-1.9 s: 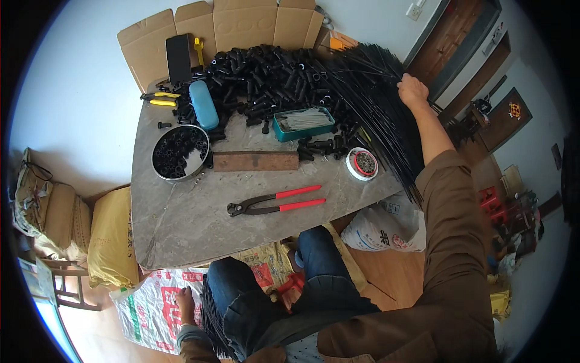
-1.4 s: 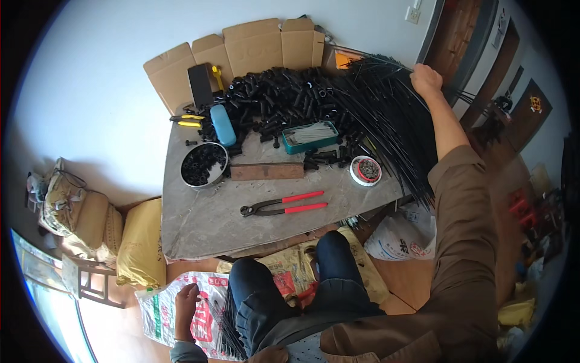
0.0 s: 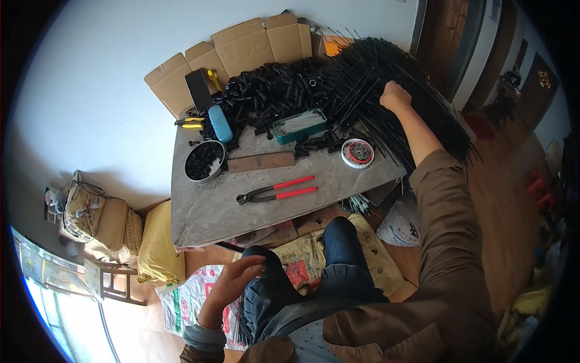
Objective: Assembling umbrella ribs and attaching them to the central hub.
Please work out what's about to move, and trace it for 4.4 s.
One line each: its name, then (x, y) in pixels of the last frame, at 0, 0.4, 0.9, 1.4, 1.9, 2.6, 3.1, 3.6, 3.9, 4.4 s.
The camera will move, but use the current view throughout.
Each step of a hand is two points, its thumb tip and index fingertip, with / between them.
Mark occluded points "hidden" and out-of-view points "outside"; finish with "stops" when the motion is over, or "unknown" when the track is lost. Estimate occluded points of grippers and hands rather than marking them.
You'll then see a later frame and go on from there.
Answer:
bundle of black umbrella ribs: (390, 91) (395, 82) (395, 94) (383, 22) (324, 25) (185, 128) (194, 144) (228, 163) (236, 167) (221, 154)
single black umbrella rib: hidden hidden hidden hidden hidden hidden hidden hidden (285, 193) (388, 29)
left hand: (259, 269)/(263, 260) (258, 271)/(263, 263) (257, 274)/(263, 265) (261, 271)/(268, 263) (299, 177)/(317, 165) (171, 93)/(193, 97) (182, 117)/(199, 115) (225, 139)/(239, 134) (236, 142)/(249, 138) (222, 143)/(231, 126)
right hand: (383, 97)/(390, 92) (391, 83)/(394, 82) (388, 99)/(393, 95) (385, 24)/(383, 25) (320, 30)/(328, 28) (221, 178)/(222, 179) (264, 188)/(262, 173) (277, 180)/(279, 171) (262, 174)/(264, 170) (386, 30)/(389, 30)

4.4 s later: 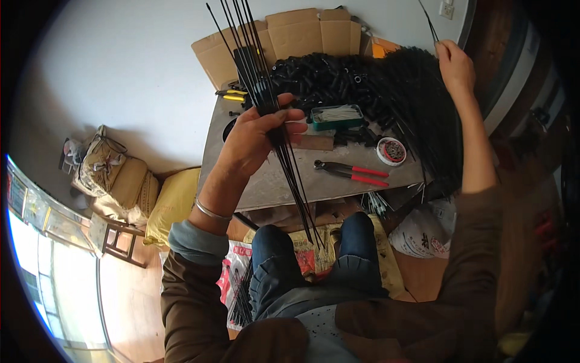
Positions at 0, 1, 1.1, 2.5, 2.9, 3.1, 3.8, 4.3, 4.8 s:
bundle of black umbrella ribs: (274, 123) (285, 167) (289, 169) (282, 169) (286, 165) (287, 165) (285, 165) (288, 167) (290, 171)
thin metal wire: hidden hidden hidden hidden (336, 112) (337, 100) (305, 137) (301, 137) (298, 139)
left hand: (278, 112)/(288, 99) (287, 178)/(300, 170) (292, 182)/(304, 175) (292, 149)/(298, 142) (296, 149)/(304, 143) (298, 148)/(306, 143) (291, 145)/(298, 142) (296, 147)/(303, 144) (306, 157)/(306, 144)
right hand: (437, 44)/(439, 44) (286, 125)/(279, 116) (294, 126)/(283, 115) (303, 161)/(294, 152) (340, 113)/(343, 111) (342, 103)/(344, 102) (318, 141)/(308, 135) (313, 132)/(305, 130) (306, 142)/(304, 135)

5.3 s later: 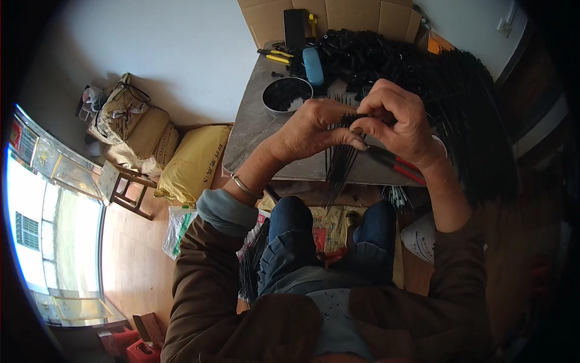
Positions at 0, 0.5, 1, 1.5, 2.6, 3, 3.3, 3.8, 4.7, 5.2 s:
bundle of black umbrella ribs: (342, 148) (343, 153) (345, 156) (339, 164) stops
thin metal wire: (358, 115) (335, 111) (360, 76) (378, 115) (388, 144) (381, 116) (383, 115) (381, 114) (370, 123) (363, 129)
thin metal wire: hidden hidden hidden (389, 92) (347, 106) (345, 105) (343, 104) (342, 101) (349, 107) (385, 97)
left hand: (358, 147)/(359, 119) (350, 184)/(351, 139) (347, 182)/(342, 134) (344, 191)/(339, 143) stops
right hand: (354, 127)/(365, 113) (338, 109)/(346, 106) (398, 59)/(397, 56) (393, 91)/(395, 91) (353, 106)/(351, 104) (350, 103)/(348, 100) (348, 102)/(348, 100) (345, 98)/(342, 95) (354, 104)/(354, 103) (391, 99)/(392, 97)

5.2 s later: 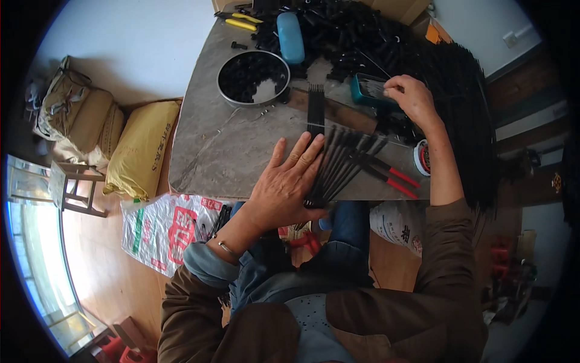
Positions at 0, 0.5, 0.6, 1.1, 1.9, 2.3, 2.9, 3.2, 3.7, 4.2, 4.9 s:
bundle of black umbrella ribs: (319, 177) (313, 176) (312, 176) (313, 185) (314, 191) (317, 189) (317, 189) (317, 189) (317, 189) hidden hidden
thin metal wire: (358, 133) (334, 129) (329, 129) (338, 165) (354, 169) (355, 147) (363, 150) (367, 151) (373, 154) hidden hidden
thin metal wire: hidden hidden hidden hidden (348, 86) (329, 99) (328, 99) (329, 98) (332, 100) (334, 100) (328, 95)
right hand: (388, 91)/(388, 89) (341, 95)/(340, 89) (331, 109)/(332, 98) (349, 97)/(347, 89) (359, 86)/(360, 83) (336, 100)/(335, 96) (337, 99)/(334, 95) (333, 97)/(333, 94) (338, 99)/(337, 95) (339, 100)/(340, 96) (335, 95)/(333, 91)

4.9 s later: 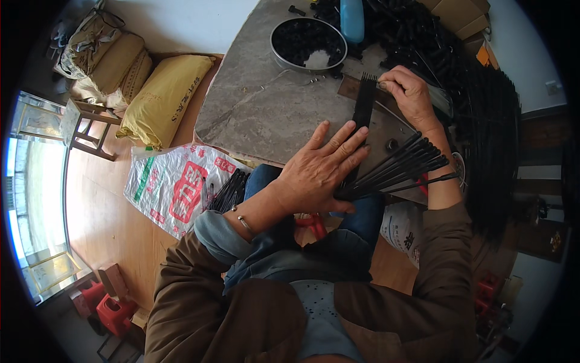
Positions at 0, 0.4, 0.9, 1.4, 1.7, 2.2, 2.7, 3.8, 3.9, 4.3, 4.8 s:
thin metal wire: hidden hidden (420, 126) hidden hidden hidden (397, 132) (390, 148) (391, 148) (394, 146) (396, 145)
thin metal wire: (379, 82) (378, 82) (378, 80) (389, 85) (389, 86) (384, 83) (427, 68) (372, 86) stops
right hand: (385, 84)/(384, 79) (387, 83)/(384, 79) (382, 79)/(379, 71) (398, 86)/(394, 80) (396, 88)/(393, 84) (392, 84)/(389, 82) (429, 74)/(429, 71) (393, 89)/(387, 86) stops

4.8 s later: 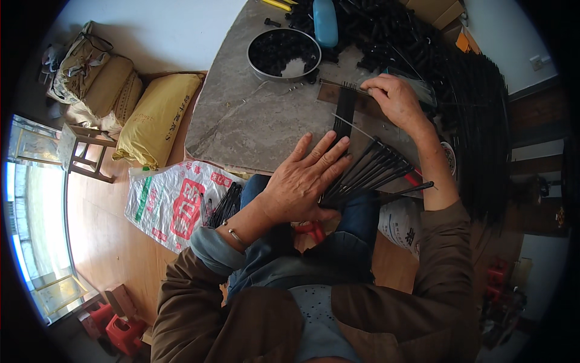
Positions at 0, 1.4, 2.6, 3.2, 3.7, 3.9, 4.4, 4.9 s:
bundle of black umbrella ribs: (337, 177) hidden (338, 172) (302, 214) (297, 273) (322, 237) (333, 184) (341, 217)
thin metal wire: (378, 142) hidden (374, 125) (365, 215) (354, 266) (379, 205) (355, 162) (349, 199)
thin metal wire: (349, 86) (348, 85) hidden (200, 177) hidden hidden hidden hidden
right hand: (373, 88)/(367, 86) (365, 84)/(359, 81) (349, 131)/(339, 119) (313, 242)/(311, 243) (317, 270)/(311, 262) (308, 305)/(295, 293) (299, 247)/(302, 242) (319, 256)/(317, 251)

